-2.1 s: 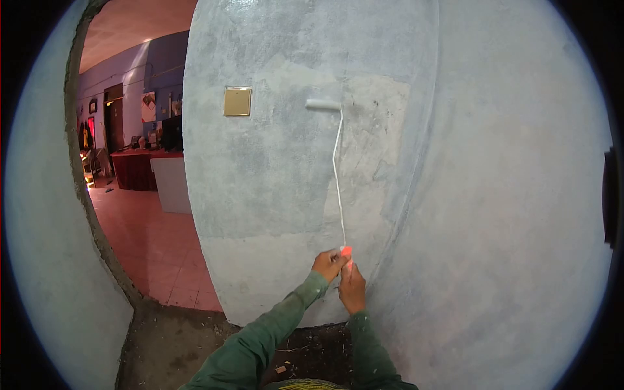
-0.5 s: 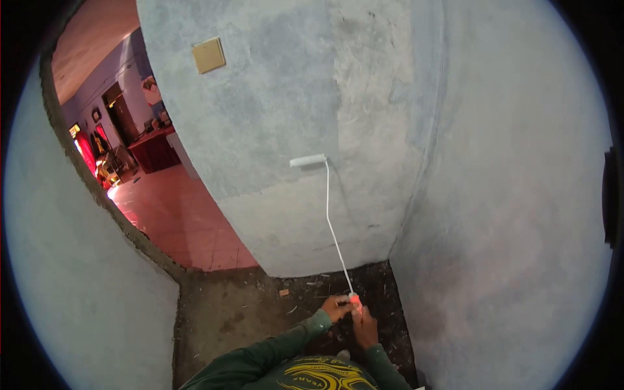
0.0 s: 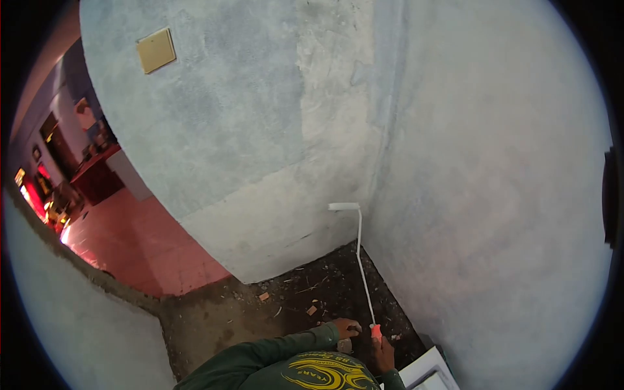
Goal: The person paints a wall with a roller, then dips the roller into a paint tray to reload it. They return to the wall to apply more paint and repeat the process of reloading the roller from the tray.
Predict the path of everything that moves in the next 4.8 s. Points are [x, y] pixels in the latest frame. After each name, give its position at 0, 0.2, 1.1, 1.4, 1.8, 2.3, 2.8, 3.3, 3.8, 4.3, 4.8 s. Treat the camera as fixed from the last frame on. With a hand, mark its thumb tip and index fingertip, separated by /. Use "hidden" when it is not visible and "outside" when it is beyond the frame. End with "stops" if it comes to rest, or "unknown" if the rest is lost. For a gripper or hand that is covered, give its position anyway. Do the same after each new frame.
long paint roller with orange handle: [362, 270] [371, 299] outside outside outside outside outside outside outside outside outside
left hand: [358, 333]/[361, 329] [321, 341]/[324, 337] [299, 338]/[298, 340] [312, 350]/[312, 350] outside outside outside outside outside outside outside
right hand: [375, 339]/[375, 344] [363, 359]/[363, 364] outside outside outside outside outside outside outside outside outside

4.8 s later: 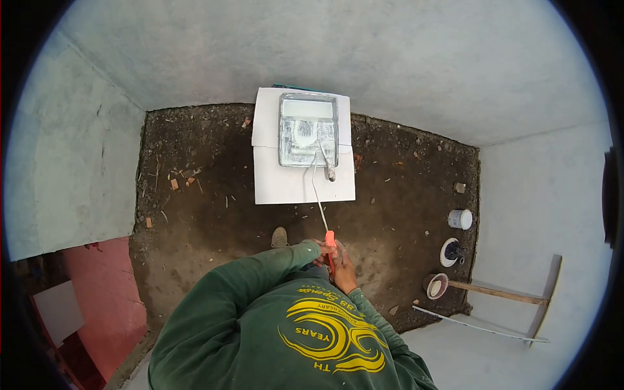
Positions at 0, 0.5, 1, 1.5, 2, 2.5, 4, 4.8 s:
long paint roller with orange handle: [318, 198] [315, 173] [311, 196] [316, 167] [322, 191] [326, 174] [313, 180] [328, 177]
left hand: [335, 248]/[334, 251] [331, 229]/[330, 234] [329, 245]/[326, 252] [332, 210]/[328, 219] [341, 237]/[337, 248] [344, 233]/[338, 244] [333, 227]/[328, 237] [346, 228]/[342, 238]
right hand: [335, 253]/[337, 241] [328, 218]/[332, 207] [324, 252]/[329, 237] [326, 212]/[329, 204] [336, 241]/[341, 231] [339, 220]/[343, 208] [326, 226]/[330, 213] [342, 224]/[345, 212]

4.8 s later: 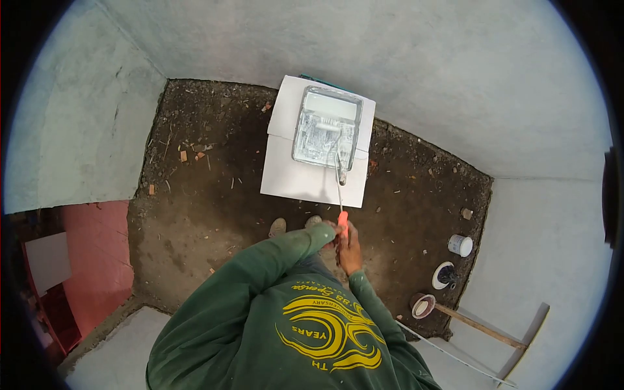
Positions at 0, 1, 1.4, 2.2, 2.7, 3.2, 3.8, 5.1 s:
long paint roller with orange handle: [338, 182] [333, 184] [330, 183] [325, 198] [338, 172] [341, 194] [339, 203] [344, 159]
left hand: [346, 237]/[340, 245] [342, 229]/[335, 233] [341, 228]/[335, 234] [333, 242]/[328, 250] [341, 224]/[337, 230] [349, 237]/[344, 244] [349, 247]/[345, 255] [350, 189]/[347, 199]
right hand: [343, 234]/[348, 222] [340, 234]/[344, 222] [338, 239]/[343, 227] [328, 253]/[333, 243] [341, 218]/[347, 209] [348, 245]/[353, 233] [347, 256]/[353, 244] [350, 201]/[355, 189]

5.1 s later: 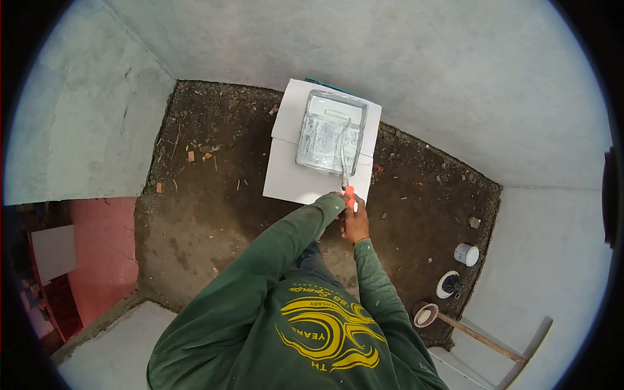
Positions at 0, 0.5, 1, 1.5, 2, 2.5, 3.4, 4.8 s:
long paint roller with orange handle: [344, 164] [340, 193] [344, 195] [344, 175] [344, 191] [327, 185] [131, 128] [72, 60]
left hand: [350, 195]/[347, 205] [346, 228]/[345, 235] [352, 235]/[348, 244] [349, 214]/[347, 222] [355, 237]/[349, 247] [347, 236]/[341, 242] [179, 172]/[182, 169] [110, 79]/[110, 84]
right hand: [348, 207]/[353, 195] [343, 242]/[350, 228] [350, 248]/[355, 234] [349, 221]/[354, 210] [349, 240]/[353, 231] [344, 247]/[343, 237] [162, 186]/[163, 172] [106, 82]/[109, 88]

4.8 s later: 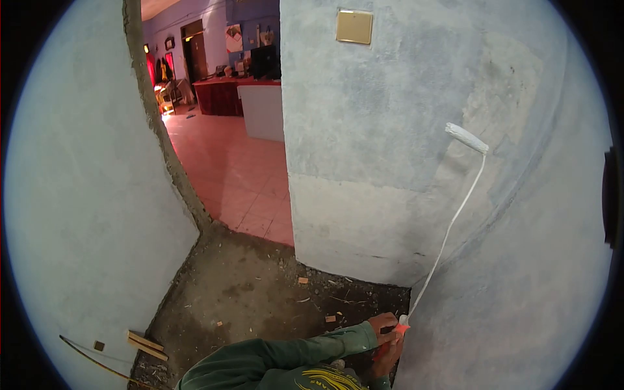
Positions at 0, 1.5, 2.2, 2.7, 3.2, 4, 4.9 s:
long paint roller with orange handle: [444, 242] [411, 258] [413, 250] [411, 257] [419, 239] [430, 226] [462, 183]
left hand: [399, 336]/[396, 326] [404, 324]/[401, 324] [405, 315]/[402, 317] [403, 319]/[400, 320] [409, 307]/[407, 307] [419, 294]/[418, 296] [444, 259]/[441, 261]
right hand: [396, 337]/[391, 329] [406, 328]/[405, 330] [408, 320]/[407, 322] [407, 323]/[406, 325] [412, 312]/[410, 314] [418, 302]/[417, 301] [447, 270]/[444, 272]

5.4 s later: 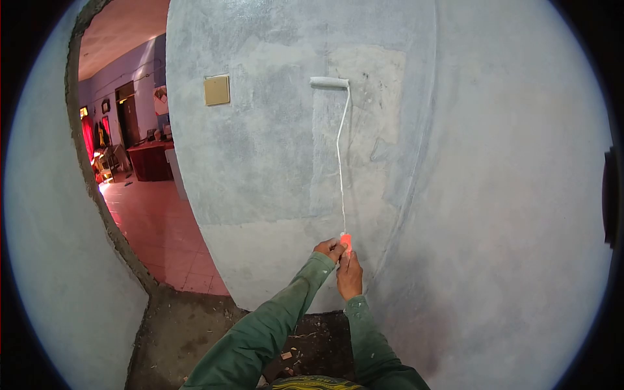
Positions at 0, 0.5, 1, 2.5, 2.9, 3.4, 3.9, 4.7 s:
long paint roller with orange handle: [340, 168] [345, 137] [347, 120] [337, 254] [337, 272] [327, 281] [331, 248] [333, 274]
left hand: [344, 244]/[343, 250] [348, 209]/[345, 215] [350, 191]/[348, 198] [344, 317]/[342, 318] [347, 329]/[346, 332] [336, 338]/[333, 337] [339, 312]/[337, 313] [341, 333]/[339, 334]
right hand: [346, 254]/[345, 257] [352, 222]/[349, 227] [355, 202]/[353, 207] [345, 321]/[348, 321] [347, 335]/[349, 336] [336, 341]/[339, 344] [340, 316]/[343, 318] [342, 337]/[344, 340]

